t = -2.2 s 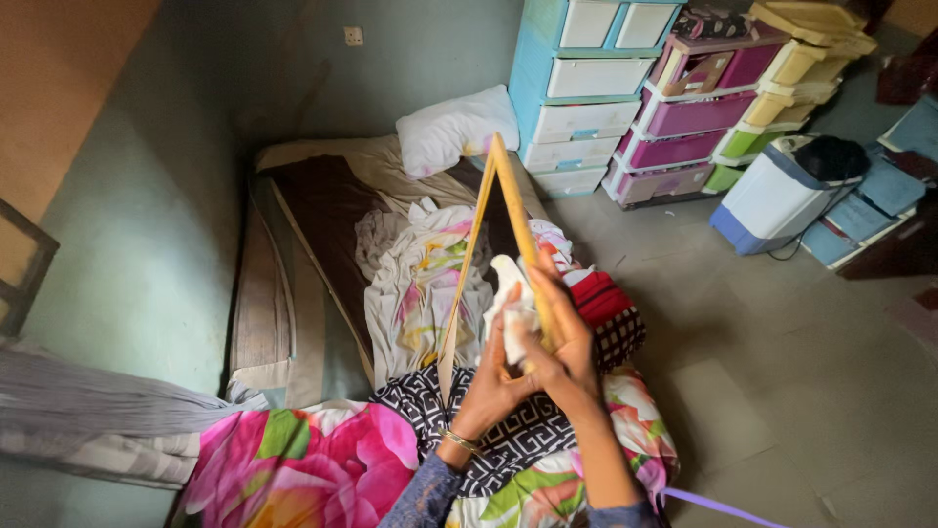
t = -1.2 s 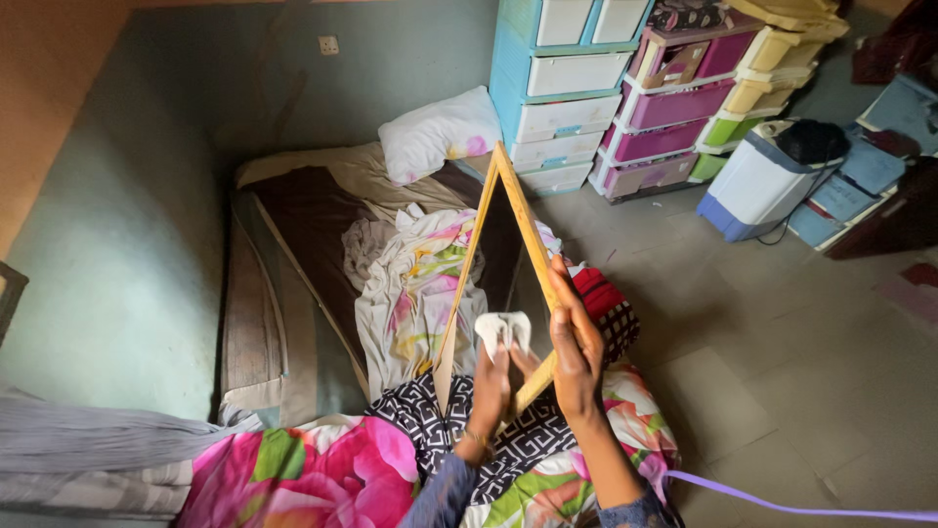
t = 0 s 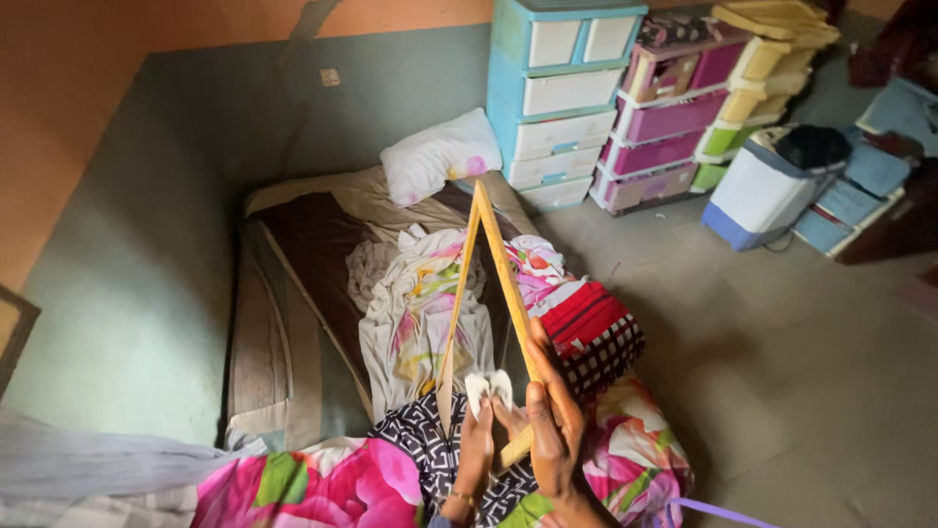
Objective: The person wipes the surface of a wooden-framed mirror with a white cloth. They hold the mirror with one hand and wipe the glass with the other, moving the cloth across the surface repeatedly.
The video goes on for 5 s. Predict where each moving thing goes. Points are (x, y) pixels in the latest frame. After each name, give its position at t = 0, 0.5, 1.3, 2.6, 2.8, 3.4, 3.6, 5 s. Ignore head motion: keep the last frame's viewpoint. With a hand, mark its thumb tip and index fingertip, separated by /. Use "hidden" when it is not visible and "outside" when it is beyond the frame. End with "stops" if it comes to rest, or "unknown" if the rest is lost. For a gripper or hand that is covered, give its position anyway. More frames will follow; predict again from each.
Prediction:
wooden-framed mirror: (491, 326) (507, 302) (465, 337) (466, 363) (462, 367) (464, 399) (472, 396) (400, 448)
white cloth: (478, 390) (497, 339) (478, 379) (494, 410) (490, 417) (492, 451) (495, 454) (436, 433)
left hand: (485, 399)/(493, 387) (508, 360)/(517, 354) (483, 405)/(490, 378) (502, 438)/(497, 391) (494, 445)/(499, 405) (497, 481)/(496, 432) (516, 490)/(500, 429) (436, 438)/(458, 405)
right hand: (536, 387)/(533, 339) (549, 418)/(538, 370) (509, 448)/(503, 380) (526, 452)/(531, 372) (526, 444)/(530, 366) (515, 433)/(521, 360) (525, 417)/(530, 349) outside/(457, 489)

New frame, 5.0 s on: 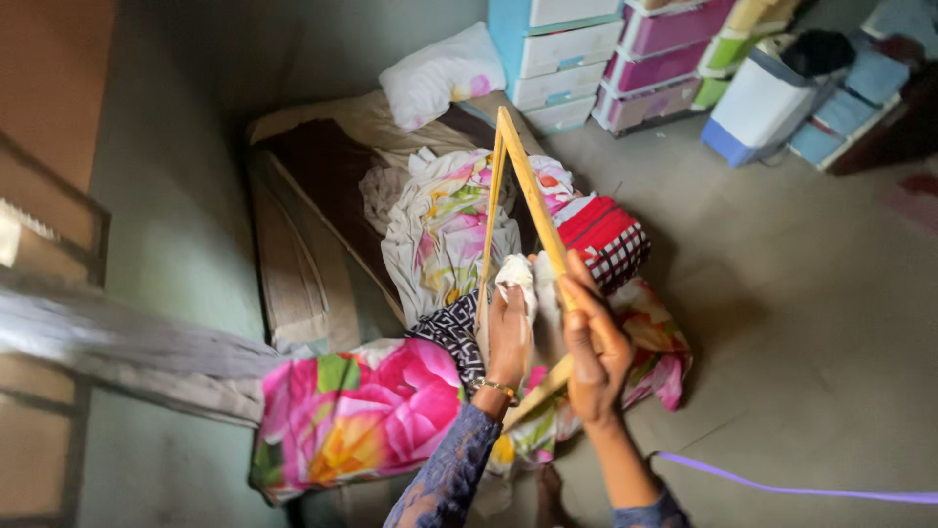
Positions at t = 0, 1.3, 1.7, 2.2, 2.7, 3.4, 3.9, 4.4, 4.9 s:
wooden-framed mirror: (519, 252) (577, 271) (573, 269) (566, 265) (578, 265) (577, 287) (561, 297) (562, 308) (565, 309)
white cloth: (513, 282) (600, 333) (581, 324) (572, 327) (555, 286) (608, 330) (583, 320) (564, 364) (560, 318)
left hand: (516, 281)/(527, 261) (627, 365)/(600, 314) (603, 345)/(577, 304) (596, 357)/(575, 307) (563, 300)/(555, 275) (633, 361)/(613, 303) (596, 342)/(575, 296) (584, 388)/(570, 358) (589, 335)/(581, 302)
right hand: (576, 318)/(564, 280) (660, 342)/(648, 299) (645, 352)/(633, 305) (623, 350)/(609, 302) (641, 327)/(629, 311) (614, 256)/(610, 207) (577, 233)/(588, 184) (574, 248)/(582, 180) (583, 271)/(582, 197)

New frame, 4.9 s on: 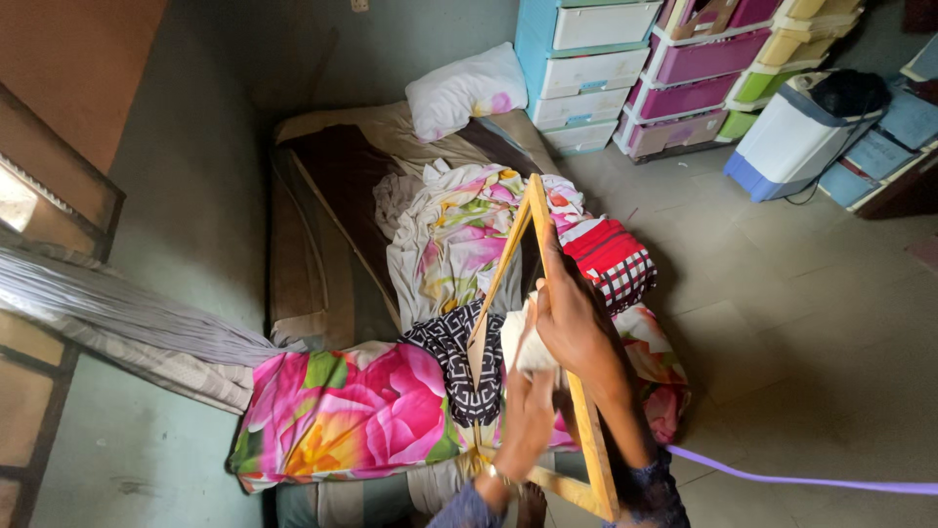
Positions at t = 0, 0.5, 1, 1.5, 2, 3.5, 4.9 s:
wooden-framed mirror: (525, 330) (533, 342) (543, 364) (535, 351) (536, 354) (535, 356) (537, 370)
white cloth: (525, 339) (511, 391) (515, 272) (512, 388) (519, 312) (508, 294) (508, 317)
left hand: (549, 359)/(550, 325) (518, 405)/(530, 405) (533, 306)/(538, 292) (519, 408)/(535, 413) (535, 390)/(544, 361) (518, 314)/(531, 311) (519, 342)/(529, 337)
right hand: (549, 295)/(554, 222) (550, 284)/(559, 223) (546, 314)/(560, 238) (550, 298)/(560, 224) (548, 298)/(559, 227) (540, 293)/(560, 234) (537, 300)/(557, 238)

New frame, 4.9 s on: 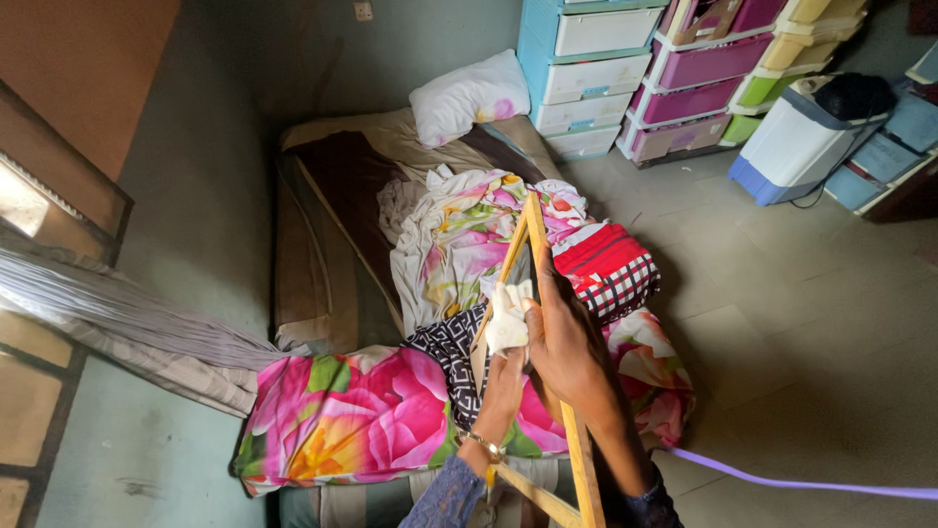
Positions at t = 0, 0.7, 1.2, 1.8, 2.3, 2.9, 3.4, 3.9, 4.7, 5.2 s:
wooden-framed mirror: (531, 374) (518, 355) (522, 353) (513, 330) (518, 342) (529, 323) (531, 332) (546, 335) (531, 321) (532, 307)
white cloth: (506, 320) (513, 392) (508, 304) (509, 389) (534, 305) (511, 400) (541, 364) (520, 349) (537, 378) (511, 370)
left hand: (516, 345)/(527, 340) (521, 420)/(532, 424) (525, 324)/(521, 303) (528, 392)/(531, 381) (571, 350)/(549, 295) (527, 403)/(529, 396) (573, 391)/(552, 354) (541, 359)/(535, 346) (566, 419)/(553, 377) (531, 392)/(533, 374)
right hand: (531, 304)/(552, 242) (531, 305)/(551, 245) (539, 314)/(563, 254) (548, 301)/(565, 246) (569, 297)/(584, 242) (568, 282)/(582, 230) (571, 294)/(584, 243) (580, 297)/(596, 243) (552, 313)/(570, 261) (544, 303)/(562, 241)

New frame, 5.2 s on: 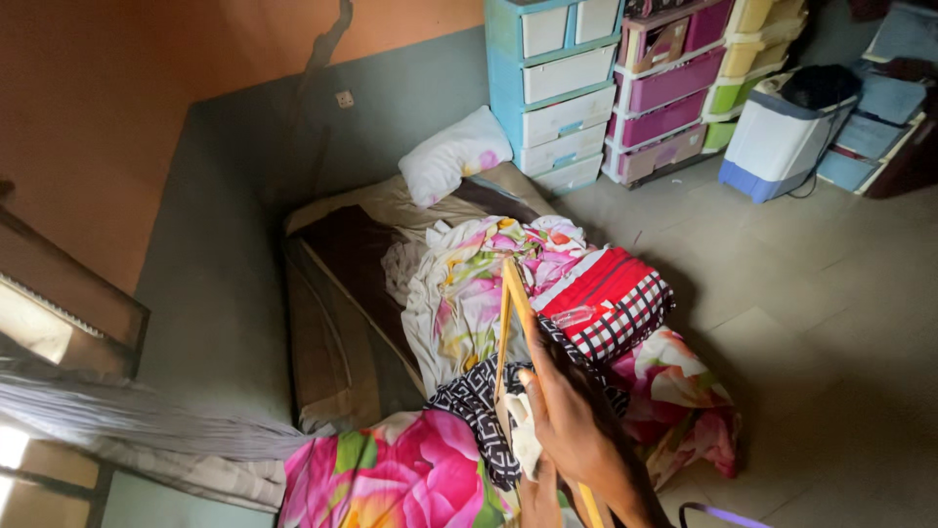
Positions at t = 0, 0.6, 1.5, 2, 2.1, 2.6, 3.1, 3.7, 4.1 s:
wooden-framed mirror: (517, 378) (510, 320) (518, 314) (541, 329) (536, 321) (549, 329) (549, 317) (565, 323) (559, 311)
white cloth: (522, 431) (527, 365) (552, 344) (535, 378) (537, 357) (538, 316) (544, 327) (536, 299) (543, 341)
left hand: (546, 453)/(546, 432) (555, 411)/(539, 369) (603, 406)/(570, 348) (552, 383)/(527, 363) (559, 367)/(534, 344) (564, 324)/(541, 297) (571, 337)/(549, 318) (555, 302)/(540, 288) (569, 348)/(563, 341)
right hand: (528, 372)/(536, 307) (503, 259)/(505, 214) (553, 312)/(558, 258) (572, 305)/(578, 255) (571, 307)/(576, 255) (600, 305)/(608, 259) (603, 309)/(610, 261) (619, 320)/(625, 272) (615, 318)/(621, 273)

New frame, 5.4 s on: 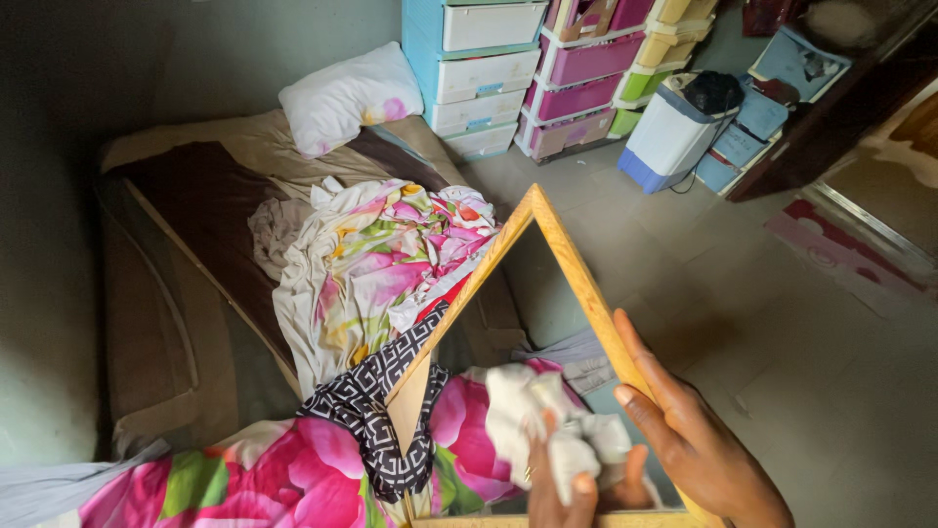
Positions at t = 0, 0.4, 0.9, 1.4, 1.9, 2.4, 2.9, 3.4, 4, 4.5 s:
wooden-framed mirror: (525, 375) (533, 398) (523, 401) (513, 424) (513, 468) (493, 487) (522, 497) (510, 503) (510, 493) (517, 508)
white cloth: (533, 425) (493, 299) (456, 455) (518, 460) (476, 454) (508, 443) (463, 353) outside (457, 497) (500, 352)
left hand: (582, 445)/(552, 408) (529, 322)/(504, 289) (477, 428)/(465, 417) (551, 491)/(525, 437) (500, 473)/(471, 456) outside/(525, 444) (490, 360)/(465, 340) outside/(271, 515) (438, 512)/(435, 491) (512, 400)/(494, 346)
right hand: (618, 392)/(619, 323) (611, 399)/(615, 320) (593, 405)/(600, 327) (587, 424)/(591, 341) (580, 451)/(589, 364) (564, 480)/(574, 398) (576, 480)/(587, 386) (565, 477)/(572, 386) (566, 490)/(571, 394) (571, 494)/(575, 397)

